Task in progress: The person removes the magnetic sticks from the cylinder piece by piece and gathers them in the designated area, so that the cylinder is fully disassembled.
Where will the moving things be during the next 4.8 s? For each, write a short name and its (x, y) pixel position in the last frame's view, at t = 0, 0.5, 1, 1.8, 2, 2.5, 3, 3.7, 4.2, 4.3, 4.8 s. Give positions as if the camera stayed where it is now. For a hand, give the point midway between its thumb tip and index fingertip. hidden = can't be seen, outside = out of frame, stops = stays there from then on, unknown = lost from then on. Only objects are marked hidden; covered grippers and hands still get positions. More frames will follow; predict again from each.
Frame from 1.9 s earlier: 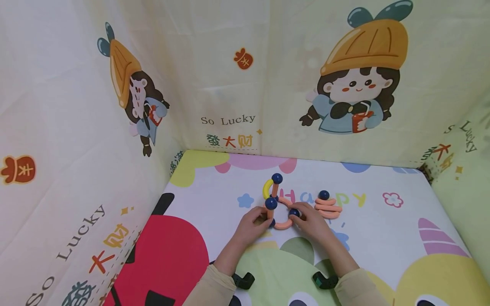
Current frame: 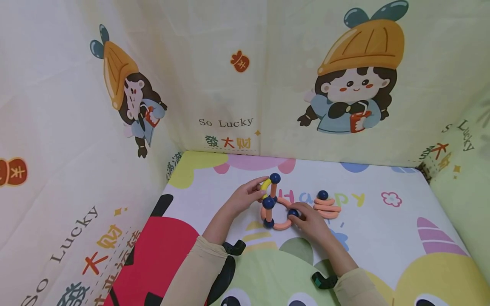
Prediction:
left hand: (268, 185) (266, 185) (265, 188) (263, 189) (263, 189) (259, 189) (272, 202) (275, 206) stops

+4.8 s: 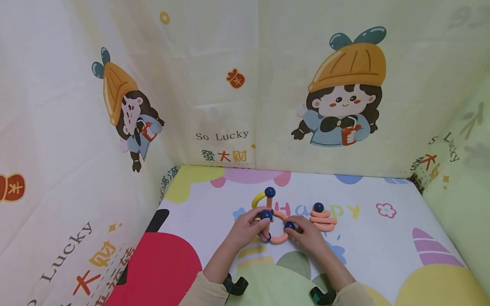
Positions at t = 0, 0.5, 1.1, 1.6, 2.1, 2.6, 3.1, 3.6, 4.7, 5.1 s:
dark blue magnetic ball: (266, 216) (257, 204) (241, 190) (242, 195) stops
left hand: (271, 217) (260, 203) (243, 189) (244, 195) (243, 196) (243, 196) (243, 196) (241, 203) (271, 233) (271, 233)

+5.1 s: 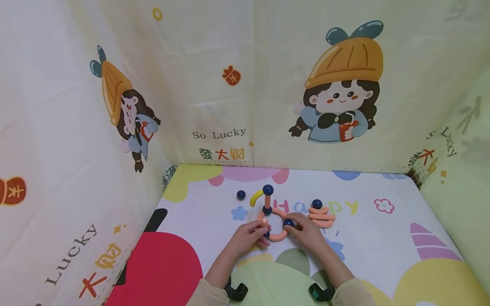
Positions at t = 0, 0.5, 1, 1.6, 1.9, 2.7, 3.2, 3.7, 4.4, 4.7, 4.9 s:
straight pink magnetic stick: (264, 226) (264, 224) (250, 219) (240, 207) (240, 203) stops
left hand: (269, 231) (268, 230) (252, 224) (238, 211) (237, 206) (237, 203) (236, 202) (235, 197) (260, 194) stops

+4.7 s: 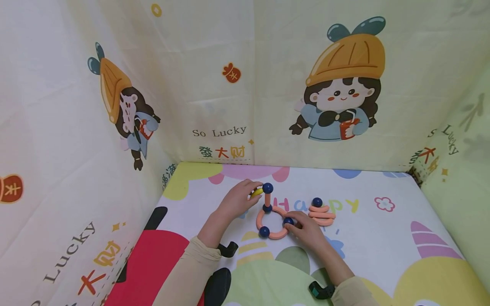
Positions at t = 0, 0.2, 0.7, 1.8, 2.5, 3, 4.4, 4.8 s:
curved yellow magnetic stick: (256, 193) (257, 192) (255, 192) (240, 206) (241, 206) (241, 206) hidden hidden
left hand: (262, 193) (262, 192) (261, 192) (235, 201) (234, 203) (234, 202) (266, 190) (271, 190)

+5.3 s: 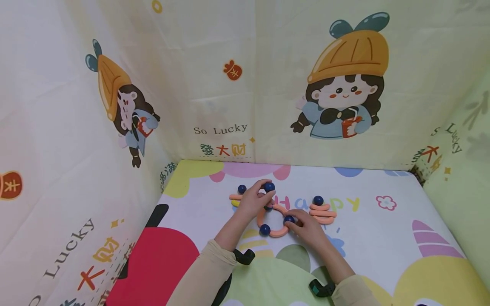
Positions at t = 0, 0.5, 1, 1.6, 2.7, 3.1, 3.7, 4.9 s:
dark blue magnetic ball: (269, 187) (268, 186) (265, 183) (247, 178) (232, 189) stops
left hand: (274, 187) (273, 186) (269, 182) (249, 178) (231, 189) (232, 189) (232, 188) (271, 199)

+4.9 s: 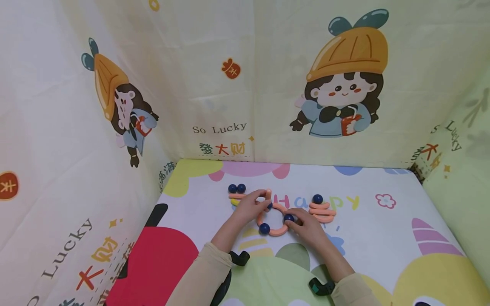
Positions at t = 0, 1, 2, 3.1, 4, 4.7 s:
straight pink magnetic stick: (268, 196) (266, 193) (250, 201) (240, 206) hidden (239, 207)
left hand: (270, 198) (270, 197) (250, 203) (237, 210) (252, 214) (271, 232)

